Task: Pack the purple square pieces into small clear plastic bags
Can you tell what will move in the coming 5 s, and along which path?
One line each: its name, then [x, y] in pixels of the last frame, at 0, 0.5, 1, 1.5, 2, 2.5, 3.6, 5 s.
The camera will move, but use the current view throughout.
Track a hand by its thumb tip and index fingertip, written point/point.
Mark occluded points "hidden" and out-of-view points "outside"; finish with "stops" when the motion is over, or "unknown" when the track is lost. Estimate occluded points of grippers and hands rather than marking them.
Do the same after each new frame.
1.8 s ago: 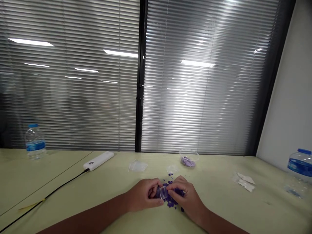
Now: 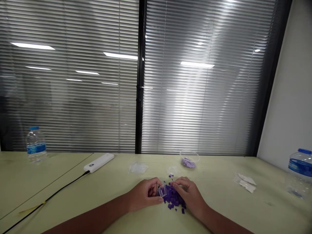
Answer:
small clear plastic container: [161, 191] [160, 193] [155, 179] [161, 191] [157, 181] [160, 188] stops
left hand: [164, 201]/[162, 192] [163, 206]/[160, 196] [161, 181]/[159, 181] [164, 202]/[163, 191] [161, 184]/[160, 182] [163, 199]/[162, 189] stops
right hand: [173, 183]/[172, 188] [166, 192]/[168, 194] [171, 192]/[167, 188] [175, 184]/[173, 188] [174, 181]/[171, 185] [172, 193]/[170, 195] [169, 188]/[166, 178] [180, 199]/[170, 192]

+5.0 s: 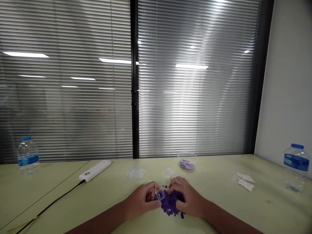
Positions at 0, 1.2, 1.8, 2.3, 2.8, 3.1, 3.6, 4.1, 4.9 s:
small clear plastic container: [159, 194] [158, 192] [156, 188] [157, 190] [160, 196] [160, 196] [155, 185] [157, 189] [158, 190]
left hand: [163, 205]/[161, 194] [162, 201]/[160, 193] [160, 195]/[159, 191] [161, 199]/[160, 193] [162, 207]/[161, 196] [163, 209]/[161, 198] [159, 190]/[158, 188] [160, 196]/[159, 192] [160, 198]/[159, 193]
right hand: [180, 203]/[169, 197] [172, 183]/[171, 190] [173, 202]/[168, 200] [174, 200]/[169, 199] [168, 191]/[169, 193] [166, 192]/[164, 195] [172, 201]/[165, 196] [171, 199]/[167, 200] [170, 204]/[165, 204]

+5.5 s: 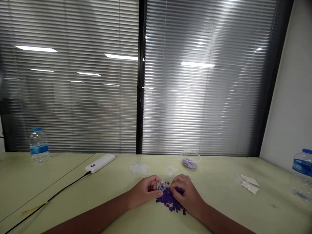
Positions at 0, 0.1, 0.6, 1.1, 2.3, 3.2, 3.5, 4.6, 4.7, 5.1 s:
small clear plastic container: [161, 186] [161, 186] [162, 193] [163, 193] [162, 194] [162, 192] [162, 193] [160, 195] stops
left hand: [163, 194]/[162, 189] [164, 194]/[161, 189] [165, 205]/[163, 194] [164, 205]/[163, 194] [164, 208]/[162, 195] [164, 203]/[163, 192] [164, 205]/[163, 193] [162, 209]/[160, 197] stops
right hand: [171, 188]/[169, 193] [171, 186]/[170, 191] [169, 190]/[169, 191] [171, 187]/[169, 189] [173, 190]/[170, 190] [172, 191]/[170, 191] [173, 189]/[170, 190] [169, 195]/[167, 197] stops

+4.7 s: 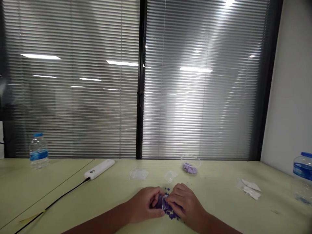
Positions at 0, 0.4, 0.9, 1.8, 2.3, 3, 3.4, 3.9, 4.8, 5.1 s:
small clear plastic container: [160, 202] [160, 202] [161, 202] [158, 199] [158, 200] [158, 200] [156, 207] [156, 204] [157, 200] [157, 199]
left hand: [162, 217]/[160, 205] [163, 217]/[162, 204] [164, 213]/[162, 202] [164, 210]/[163, 196] [166, 210]/[164, 199] [163, 203]/[163, 197] [162, 229]/[164, 200] [164, 217]/[165, 195] [166, 209]/[165, 195] [163, 204]/[161, 197]
right hand: [168, 202]/[166, 204] [168, 202]/[166, 205] [170, 199]/[166, 200] [168, 214]/[162, 202] [168, 220]/[162, 206] [172, 209]/[166, 206] [171, 211]/[163, 202] [172, 217]/[157, 205] [173, 208]/[161, 195] [173, 210]/[164, 202]

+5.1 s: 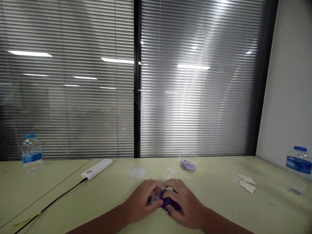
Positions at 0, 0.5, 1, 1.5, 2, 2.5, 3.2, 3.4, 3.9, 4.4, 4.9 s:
small clear plastic container: [155, 197] [154, 197] [155, 189] [155, 190] [155, 191] [158, 191] [158, 195] [158, 196] [158, 198] [158, 198] [157, 194]
left hand: [161, 201]/[160, 195] [159, 205]/[158, 196] [160, 192]/[161, 187] [160, 194]/[160, 189] [161, 195]/[161, 187] [162, 196]/[162, 188] [163, 203]/[163, 193] [164, 206]/[163, 194] [165, 208]/[163, 197] [164, 209]/[163, 197] [163, 200]/[161, 191]
right hand: [171, 207]/[163, 200] [170, 215]/[156, 207] [171, 201]/[159, 192] [173, 200]/[161, 191] [174, 195]/[167, 190] [171, 202]/[165, 198] [172, 195]/[169, 197] [172, 189]/[170, 193] [168, 193]/[170, 196] [167, 195]/[166, 199] [177, 196]/[169, 191]

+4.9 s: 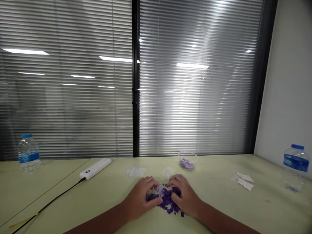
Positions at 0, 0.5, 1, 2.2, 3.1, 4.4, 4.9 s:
right hand: [176, 195]/[167, 190] [171, 200]/[166, 198] [172, 196]/[169, 198] [175, 195]/[169, 190] [172, 189]/[169, 192] [175, 202]/[167, 200] [175, 200]/[170, 199]

